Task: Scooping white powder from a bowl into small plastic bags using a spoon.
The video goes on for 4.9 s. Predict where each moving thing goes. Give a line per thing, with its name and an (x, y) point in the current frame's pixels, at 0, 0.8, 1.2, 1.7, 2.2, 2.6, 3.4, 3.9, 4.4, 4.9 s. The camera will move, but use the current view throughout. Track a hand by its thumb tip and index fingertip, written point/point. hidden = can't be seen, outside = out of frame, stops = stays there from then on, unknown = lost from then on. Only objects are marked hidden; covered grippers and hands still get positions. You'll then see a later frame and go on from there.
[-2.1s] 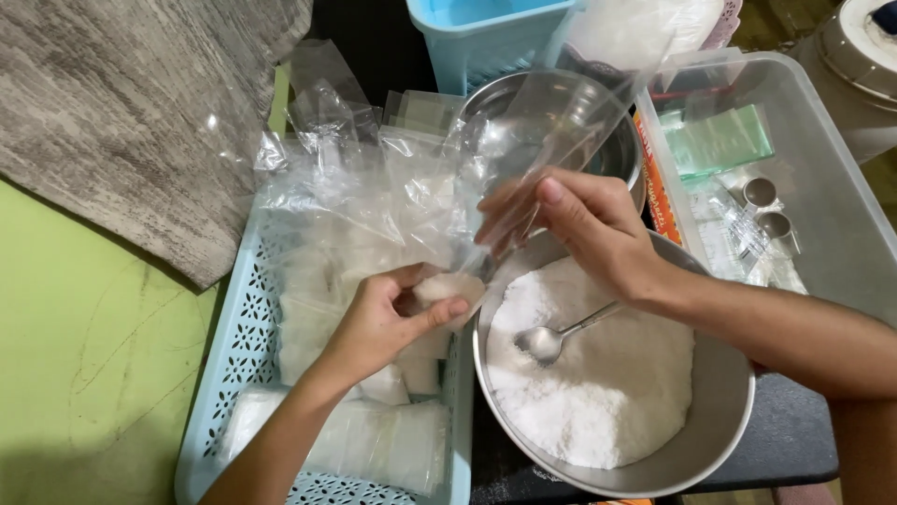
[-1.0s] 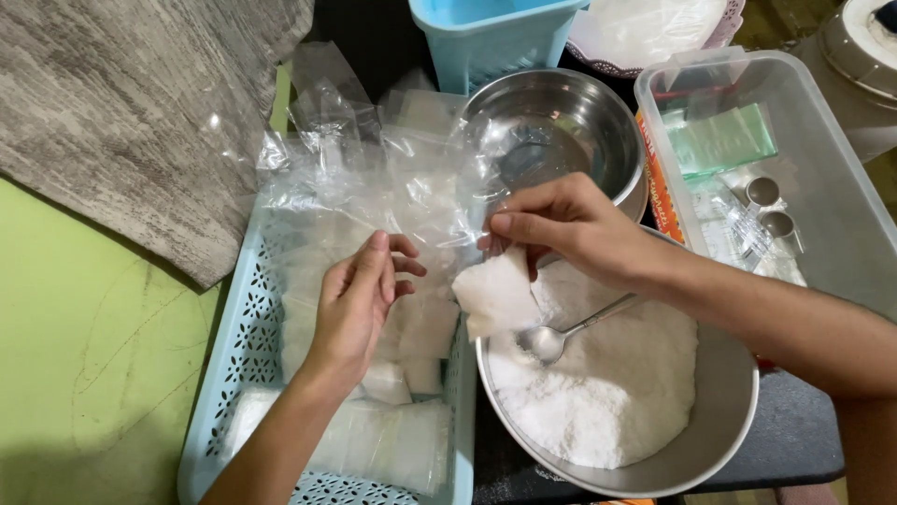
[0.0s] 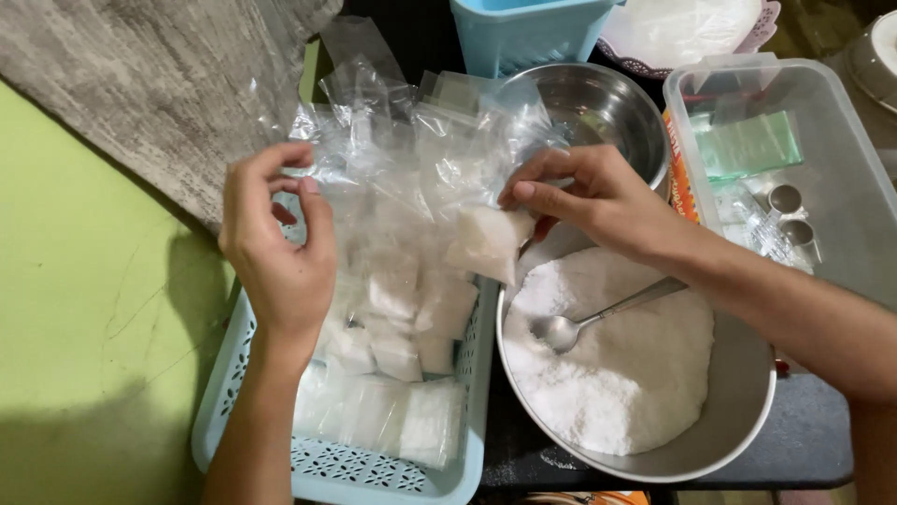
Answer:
clear plastic bag of white powder: (491, 236) (347, 180) (347, 188) (347, 199) stops
clear plastic bag for white powder: hidden hidden hidden hidden (493, 252) (490, 333) (488, 328) (495, 310) (488, 287) (486, 305)
left hand: (302, 180)/(304, 147) (248, 182)/(262, 151) (376, 227)/(381, 210) (435, 272)/(444, 257) (465, 299)/(475, 248) (531, 342)/(530, 350) (477, 315)/(519, 330) (508, 341)/(528, 359) (447, 311)/(484, 316) (504, 342)/(499, 266)
right hand: (512, 190)/(499, 195) (343, 133)/(360, 144) (440, 335)/(453, 340) (438, 403)/(435, 376) (540, 228)/(535, 221) (534, 275)/(491, 283) (536, 308)/(542, 302) (522, 335)/(477, 292) (523, 261)/(524, 256) (510, 288)/(512, 278)

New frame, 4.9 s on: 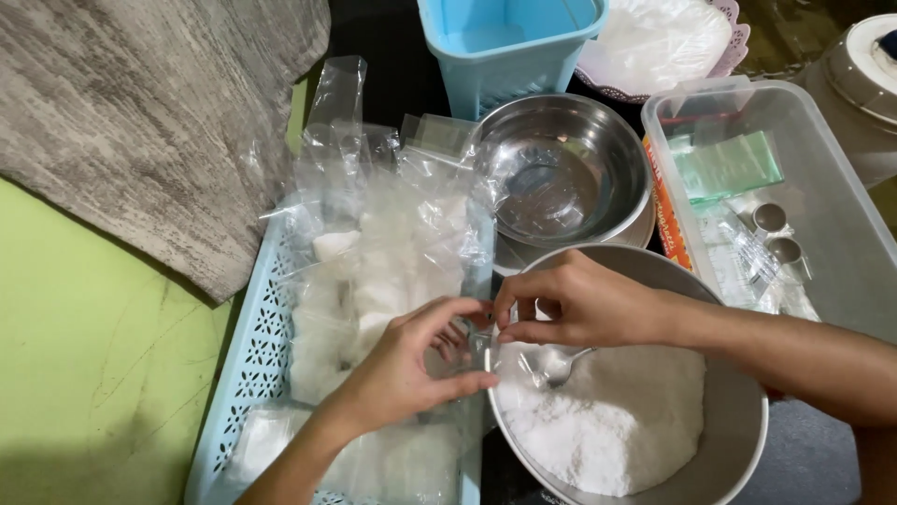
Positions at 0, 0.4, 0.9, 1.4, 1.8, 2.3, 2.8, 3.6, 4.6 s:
clear plastic bag for white powder: (474, 351) (464, 312) (491, 309) (482, 330) (486, 316) (483, 321) (483, 310) (485, 333) (488, 323)
left hand: (494, 388)/(485, 309) (453, 342)/(452, 328) (501, 340)/(497, 273) (498, 339)/(486, 292) (497, 333)/(482, 276) (494, 335)/(485, 278) (522, 346)/(478, 258) (497, 334)/(505, 285) (506, 343)/(497, 305)
right hand: (497, 334)/(498, 324) (515, 284)/(499, 234) (511, 298)/(498, 259) (509, 302)/(504, 295) (527, 267)/(525, 288) (522, 291)/(513, 303) (519, 294)/(500, 293) (519, 308)/(481, 315) (516, 330)/(498, 322)

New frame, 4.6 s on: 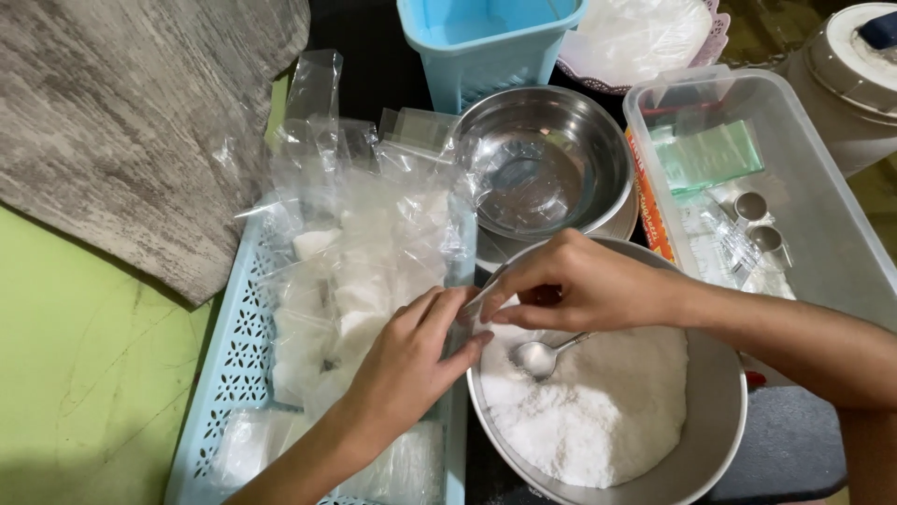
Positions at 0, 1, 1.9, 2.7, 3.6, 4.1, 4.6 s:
clear plastic bag for white powder: (468, 320) (470, 322) (469, 328) (468, 322) (464, 339) (472, 334) (477, 332)
metal spoon: (558, 349) (596, 332) (548, 362) (591, 319) (522, 300) (506, 286) (554, 294)
left hand: (487, 340)/(478, 301) (479, 341)/(479, 302) (480, 338)/(479, 305) (488, 344)/(478, 302) (504, 364)/(496, 311) (501, 359)/(501, 325) (487, 353)/(494, 324)
right hand: (495, 327)/(477, 319) (657, 320)/(639, 319) (591, 342)/(585, 349) (676, 314)/(648, 299) (617, 272)/(581, 275) (677, 274)/(605, 251) (603, 289)/(585, 289)

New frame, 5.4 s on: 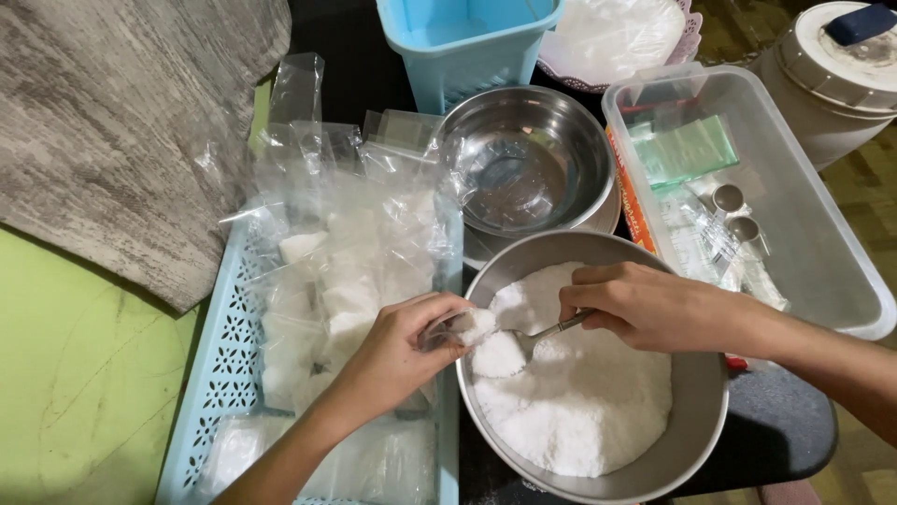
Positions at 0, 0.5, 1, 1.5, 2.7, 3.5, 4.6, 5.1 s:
clear plastic bag for white powder: (464, 328) (463, 332) (451, 333) (443, 336) (457, 325) (459, 327) (451, 328) (447, 331)
metal spoon: (534, 338) (576, 279) (554, 313) (527, 305) (538, 346) (541, 355) (554, 311) (498, 296)
left hand: (473, 347)/(483, 322) (478, 355)/(479, 322) (481, 354)/(483, 322) (481, 354)/(478, 330) (478, 348)/(479, 320) (470, 351)/(477, 319) (476, 351)/(481, 321) (481, 344)/(487, 304)
right hand: (585, 321)/(573, 323) (646, 271)/(615, 261) (626, 287)/(596, 283) (595, 279)/(567, 271) (567, 322)/(561, 336) (577, 338)/(561, 341) (632, 286)/(596, 283) (591, 246)/(511, 264)

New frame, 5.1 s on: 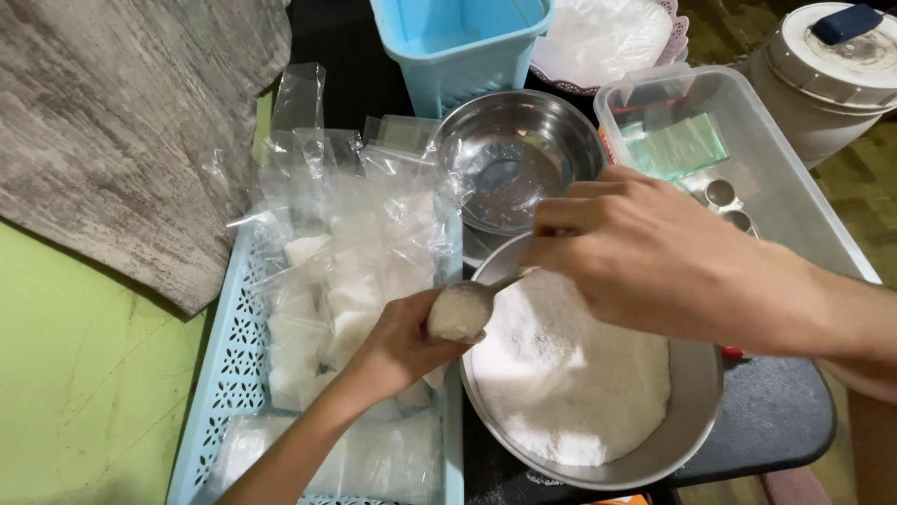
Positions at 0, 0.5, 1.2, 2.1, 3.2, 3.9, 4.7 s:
metal spoon: (496, 288) (495, 248) (537, 339) (536, 340) (533, 351) (543, 344) (490, 289)
left hand: (482, 337)/(487, 299) (481, 337)/(479, 323) (485, 338)/(480, 320) (474, 343)/(470, 313) (478, 349)/(461, 309) (482, 343)/(461, 308) (482, 347)/(463, 292)
right hand: (584, 237)/(508, 257) (635, 233)/(590, 225) (571, 300)/(552, 319) (566, 305)/(551, 320) (585, 325)/(562, 339) (592, 324)/(571, 329) (555, 252)/(513, 262)

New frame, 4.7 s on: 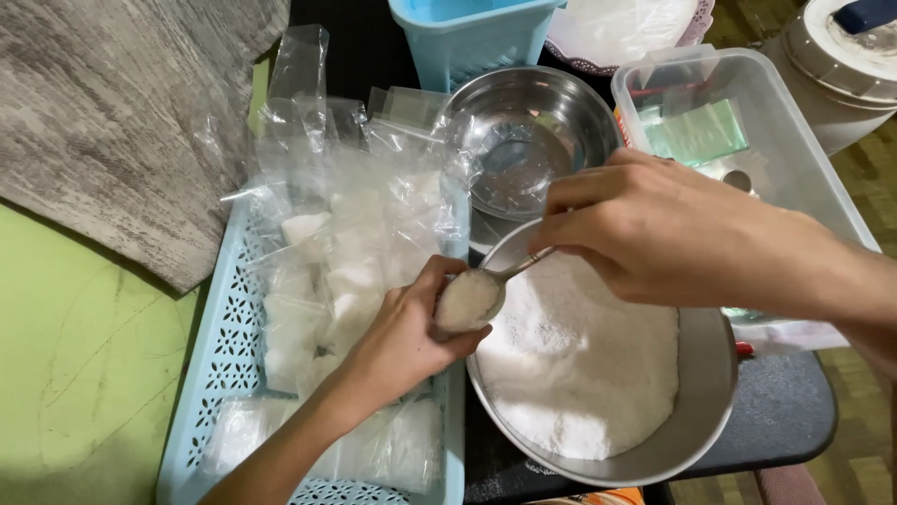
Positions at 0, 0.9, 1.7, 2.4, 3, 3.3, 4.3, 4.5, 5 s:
clear plastic bag for white powder: (448, 317) (455, 326) (446, 285) (459, 280) (456, 278) (461, 266) (486, 308) (481, 305) (478, 284)
metal spoon: (505, 275) (558, 328) (565, 330) stops
left hand: (490, 335)/(472, 277) (473, 294)/(484, 300) (481, 335)/(465, 249) (457, 279)/(455, 269) (415, 252)/(414, 248) (425, 253)/(430, 249) (492, 319)/(482, 324) (488, 311)/(482, 312) (488, 327)/(456, 302)
right hand: (575, 238)/(528, 247) (575, 306)/(569, 304) (476, 287)/(460, 297) (514, 257)/(491, 220) (481, 223)/(471, 259) (498, 234)/(506, 266) (533, 131)/(505, 167) (474, 260)/(477, 274) (480, 211)/(471, 245)

